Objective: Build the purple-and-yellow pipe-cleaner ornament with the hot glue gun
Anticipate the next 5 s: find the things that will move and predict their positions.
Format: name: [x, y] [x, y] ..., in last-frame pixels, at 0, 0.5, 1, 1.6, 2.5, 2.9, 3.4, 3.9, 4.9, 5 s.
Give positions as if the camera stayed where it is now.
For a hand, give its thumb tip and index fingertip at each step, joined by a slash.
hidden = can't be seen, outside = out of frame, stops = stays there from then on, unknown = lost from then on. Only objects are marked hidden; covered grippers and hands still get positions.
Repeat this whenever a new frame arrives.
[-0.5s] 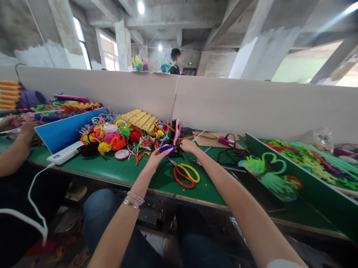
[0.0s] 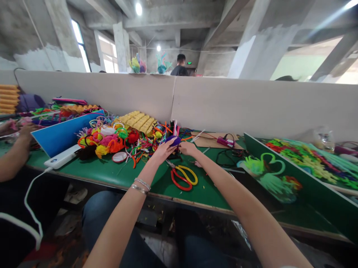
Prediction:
purple-and-yellow pipe-cleaner ornament: [173, 141] [177, 138] [176, 143] [186, 176] [159, 163] [162, 166] [168, 168] stops
long purple pipe cleaner: hidden hidden [175, 167] [169, 194] [182, 172] [187, 178] [203, 188] stops
left hand: [174, 140]/[176, 141] [175, 135]/[178, 142] [173, 140]/[179, 142] [181, 183]/[189, 170] [164, 173]/[163, 156] [166, 174]/[164, 156] [170, 175]/[170, 160] [170, 173]/[173, 157] [170, 174]/[170, 162] [170, 174]/[170, 166]

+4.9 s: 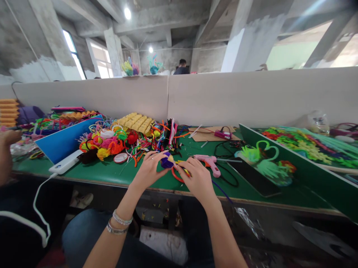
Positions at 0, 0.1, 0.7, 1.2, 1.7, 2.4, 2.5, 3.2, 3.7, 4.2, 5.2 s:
left hand: [169, 167]/[168, 156] [169, 168]/[168, 160] [169, 169]/[168, 162] [170, 169]/[169, 160] [170, 171]/[164, 159] [170, 173]/[164, 160] [170, 174]/[163, 159] [169, 171]/[156, 156] stops
right hand: [177, 166]/[177, 168] [177, 166]/[177, 168] [177, 165]/[177, 168] [177, 166]/[177, 169] [179, 168]/[180, 166] [181, 170]/[180, 163] [181, 170]/[180, 163] [184, 171]/[184, 165] [183, 174]/[178, 166] stops

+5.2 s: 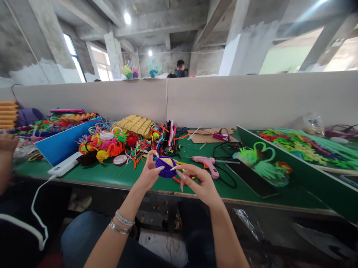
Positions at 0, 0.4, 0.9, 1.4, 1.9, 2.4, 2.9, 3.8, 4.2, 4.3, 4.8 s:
left hand: [163, 167]/[156, 156] [163, 169]/[156, 157] [163, 174]/[155, 159] [165, 177]/[156, 160] [164, 178]/[154, 159] [163, 177]/[154, 158] [163, 175]/[154, 158] [164, 175]/[155, 158] [165, 183]/[157, 149] [166, 183]/[159, 151] [170, 184]/[165, 154]
right hand: [180, 175]/[174, 169] [179, 174]/[186, 172] [177, 180]/[184, 175] [179, 178]/[186, 175] [181, 182]/[178, 170] [179, 181]/[171, 172] [179, 180]/[172, 172] [180, 178]/[173, 170] [181, 177]/[180, 163] [181, 177]/[181, 164] [184, 171]/[185, 160]

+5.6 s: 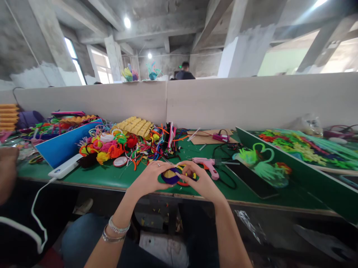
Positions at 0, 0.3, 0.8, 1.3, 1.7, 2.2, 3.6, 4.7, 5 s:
purple-and-yellow pipe-cleaner ornament: [171, 176] [170, 175] [171, 177] [173, 175] [172, 175] [172, 169] [169, 164] stops
long purple pipe cleaner: hidden hidden hidden hidden hidden [193, 166] [189, 138] [195, 145] [196, 146]
pink hot glue gun: [208, 165] [208, 165] [208, 165] [208, 165] [208, 165] [208, 165] [209, 158] [192, 155] [192, 156]
left hand: [172, 185]/[175, 167] [173, 186]/[175, 168] [172, 189]/[175, 168] [176, 186]/[179, 165] [172, 181]/[179, 167] [175, 178]/[175, 161] [174, 172]/[169, 157] [170, 173]/[167, 156] [170, 173]/[168, 158]
right hand: [180, 175]/[177, 166] [181, 175]/[184, 175] [182, 174]/[185, 183] [180, 172]/[182, 178] [177, 172]/[177, 177] [203, 159]/[201, 156] [203, 163]/[212, 166] [192, 165]/[197, 157] [192, 166]/[197, 156]

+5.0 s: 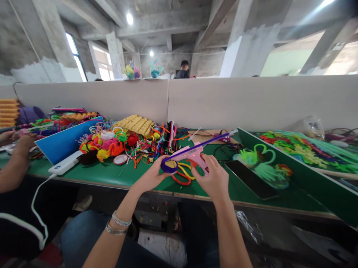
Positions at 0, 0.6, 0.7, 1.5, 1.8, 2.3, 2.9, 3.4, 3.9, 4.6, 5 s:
purple-and-yellow pipe-cleaner ornament: [169, 165] [169, 165] [169, 165] [169, 164] [169, 164] [168, 162] [167, 161] [166, 159] [164, 158] [164, 157] [166, 160]
long purple pipe cleaner: [197, 146] [198, 146] [198, 146] [200, 149] [199, 149] [197, 147] [192, 143] [185, 137] [178, 132] [167, 126] [190, 141]
pink hot glue gun: [194, 156] [196, 155] [196, 155] [199, 154] [200, 153] [201, 153] [202, 152] [202, 152] [202, 152] [207, 158] [202, 163]
left hand: [171, 172]/[170, 157] [171, 172]/[170, 156] [171, 172]/[169, 156] [172, 172]/[170, 153] [173, 172]/[170, 153] [172, 170]/[169, 152] [170, 169]/[167, 151] [169, 168]/[165, 149] [169, 166]/[163, 148] [169, 165]/[164, 148] [169, 167]/[167, 151]
right hand: [194, 165]/[198, 156] [197, 164]/[201, 155] [197, 163]/[201, 155] [201, 163]/[205, 155] [202, 163]/[206, 154] [203, 163]/[207, 154] [204, 163]/[208, 154] [204, 162]/[208, 155] [204, 162]/[208, 154] [204, 164]/[211, 162] [201, 167]/[208, 166]

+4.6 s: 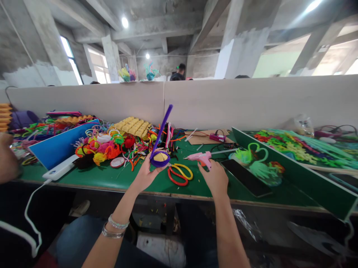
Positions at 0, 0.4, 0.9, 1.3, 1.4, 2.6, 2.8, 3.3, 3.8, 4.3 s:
purple-and-yellow pipe-cleaner ornament: [160, 159] [162, 161] [162, 162] [163, 164] [164, 164] [167, 170] stops
long purple pipe cleaner: [162, 128] [185, 142] [195, 164] [191, 168] [191, 167] [190, 168] [191, 168] [191, 169] stops
left hand: [164, 166]/[159, 149] [165, 168]/[162, 152] [162, 168]/[164, 154] [162, 168]/[166, 155] [162, 169]/[167, 156] [167, 175]/[173, 163] [167, 177]/[173, 164] [167, 177]/[175, 167] [168, 178]/[175, 167] [166, 174]/[173, 166]
right hand: [200, 163]/[207, 161] [197, 167]/[204, 165] [190, 170]/[192, 168] [169, 169]/[174, 166] [170, 169]/[175, 168] [178, 172]/[177, 172] [178, 172]/[178, 173] [180, 171]/[178, 172] [180, 170]/[180, 176] [180, 170]/[179, 176]

